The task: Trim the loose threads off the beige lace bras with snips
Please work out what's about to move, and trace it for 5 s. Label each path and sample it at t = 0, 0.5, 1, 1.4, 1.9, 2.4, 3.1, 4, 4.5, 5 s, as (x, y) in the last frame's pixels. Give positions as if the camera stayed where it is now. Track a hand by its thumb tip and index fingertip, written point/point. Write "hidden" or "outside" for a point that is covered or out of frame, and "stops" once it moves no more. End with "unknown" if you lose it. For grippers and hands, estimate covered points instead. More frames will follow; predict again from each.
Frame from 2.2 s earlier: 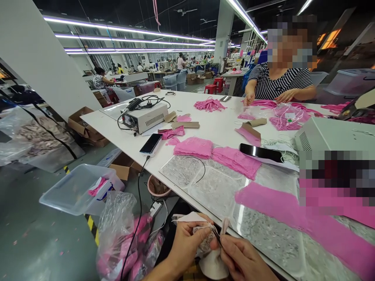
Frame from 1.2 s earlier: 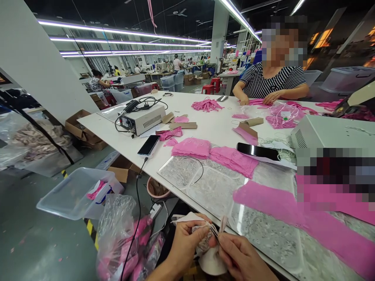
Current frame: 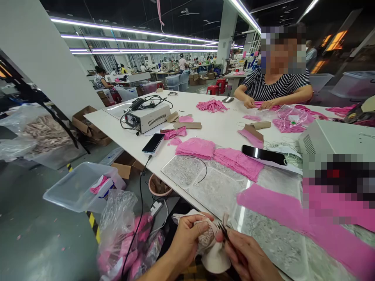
beige lace bra: (211, 244) (212, 244) (211, 249) (208, 247) (209, 246) (208, 245) (209, 247) (205, 253) (194, 246) (198, 248)
red-handled thread snips: (225, 233) (231, 229) (225, 220) (223, 213) (224, 214) (224, 243) (234, 215) (224, 228) (218, 236) (215, 236)
left hand: (209, 224)/(210, 224) (209, 223)/(210, 222) (213, 226)/(213, 230) (209, 228)/(210, 230) (206, 226)/(205, 227) (208, 222)/(208, 226) (211, 229)/(213, 232) (194, 254)/(199, 255) (187, 253)/(190, 255) (188, 252)/(195, 257)
right hand: (227, 228)/(221, 245) (216, 229)/(219, 238) (211, 220)/(215, 227) (211, 215)/(213, 222) (215, 218)/(216, 215) (219, 228)/(211, 250) (227, 219)/(219, 219) (215, 243)/(207, 222) (206, 239)/(199, 228) (205, 233)/(199, 233)

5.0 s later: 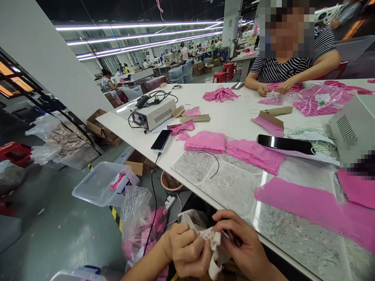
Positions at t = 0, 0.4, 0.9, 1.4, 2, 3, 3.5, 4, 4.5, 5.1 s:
beige lace bra: (214, 246) (215, 232) (214, 240) (216, 244) (218, 243) (217, 239) (215, 237) stops
red-handled thread snips: (233, 235) (231, 224) (229, 211) (234, 221) (231, 218) (235, 215) (224, 225) stops
left hand: (204, 249)/(211, 254) (201, 221)/(210, 220) (211, 224)/(214, 229) (215, 228)/(214, 234) (218, 225)/(216, 232) (216, 222)/(217, 225) (215, 216)/(217, 222) (216, 217)/(220, 223) stops
right hand: (221, 231)/(214, 231) (221, 243)/(223, 222) (216, 214)/(218, 214) (215, 221)/(218, 230) (216, 220)/(221, 228) (218, 215)/(225, 213) (228, 227)/(223, 243) (224, 222)/(225, 245) (225, 222)/(223, 243) (223, 228)/(223, 244)

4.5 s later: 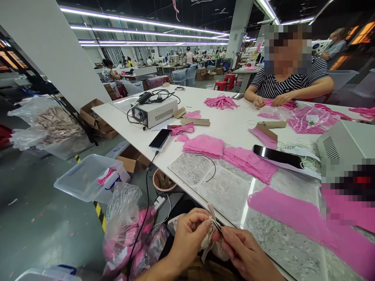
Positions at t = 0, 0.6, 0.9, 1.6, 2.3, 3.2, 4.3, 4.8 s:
beige lace bra: (212, 239) (212, 238) (212, 239) (214, 241) (216, 242) (218, 250) (216, 249) (217, 246)
red-handled thread snips: (219, 229) (218, 227) (218, 228) (220, 231) (230, 231) (232, 229) (230, 229) (232, 225)
left hand: (212, 220)/(215, 227) (211, 223)/(215, 229) (211, 224)/(215, 230) (214, 227)/(217, 232) (217, 226)/(217, 233) (219, 232)/(218, 240) (212, 232)/(214, 239) (218, 230)/(215, 235)
right hand: (221, 225)/(216, 246) (218, 231)/(216, 248) (219, 234)/(219, 251) (221, 232)/(219, 250) (220, 230)/(218, 229) (220, 231)/(226, 242) (217, 233)/(221, 241) (222, 225)/(222, 234)

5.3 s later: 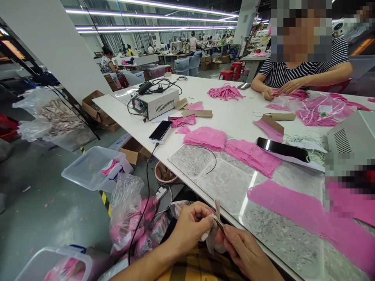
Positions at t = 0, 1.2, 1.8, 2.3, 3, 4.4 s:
red-handled thread snips: (221, 227) (222, 227) (223, 228) (223, 227) (223, 225) (234, 227)
left hand: (214, 219)/(213, 224) (219, 220)/(216, 224) (220, 220)/(217, 222) (220, 220)/(218, 222) (220, 220)/(219, 223) (221, 221)/(221, 228)
right hand: (223, 223)/(218, 247) (225, 225)/(221, 246) (226, 226)/(220, 247) (227, 223)/(220, 245) (226, 226)/(223, 245) (221, 223)/(219, 227)

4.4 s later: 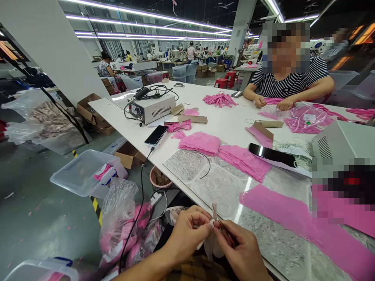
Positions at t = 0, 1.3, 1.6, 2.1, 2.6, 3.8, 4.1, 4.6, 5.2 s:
beige lace bra: (212, 241) (213, 251) (213, 252) (210, 249) (209, 247) (211, 249) (208, 245) (204, 241) (205, 241)
red-handled thread snips: (226, 232) (226, 227) (226, 223) (223, 221) (229, 237) (223, 235) (221, 224) (215, 224) (225, 217)
left hand: (213, 226)/(213, 233) (213, 240)/(210, 244) (216, 240)/(210, 244) (215, 236)/(207, 240) (213, 233)/(205, 236) (209, 230)/(208, 238) (208, 223)/(207, 230) (207, 217)/(204, 225) (211, 219)/(209, 225)
right hand: (214, 228)/(213, 232) (213, 238)/(220, 243) (212, 235)/(220, 240) (211, 234)/(215, 238) (226, 228)/(216, 250) (213, 229)/(213, 239) (213, 221)/(212, 230) (206, 219)/(209, 230) (211, 217)/(213, 221)

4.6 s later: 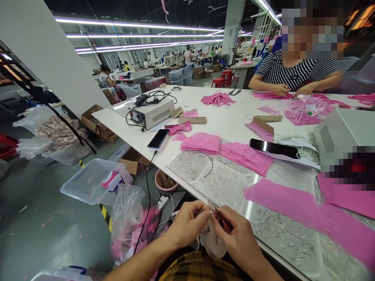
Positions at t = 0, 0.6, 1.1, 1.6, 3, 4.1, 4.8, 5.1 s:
beige lace bra: (212, 237) (213, 237) (215, 236) (213, 234) (210, 238) (216, 244) (221, 242) (220, 241)
red-handled thread snips: (221, 220) (231, 213) (231, 215) (231, 215) (223, 222) (231, 221) (230, 211) (235, 213)
left hand: (213, 213)/(210, 221) (216, 215)/(215, 222) (218, 218)/(216, 223) (220, 216)/(213, 225) (218, 212)/(210, 219) (216, 226)/(217, 235) (225, 227)/(223, 231) (224, 223)/(220, 229)
right hand: (212, 216)/(216, 226) (217, 213)/(220, 217) (216, 215)/(222, 225) (219, 215)/(223, 227) (225, 221)/(220, 240) (219, 222)/(225, 232) (219, 221)/(230, 230) (220, 219)/(228, 228)

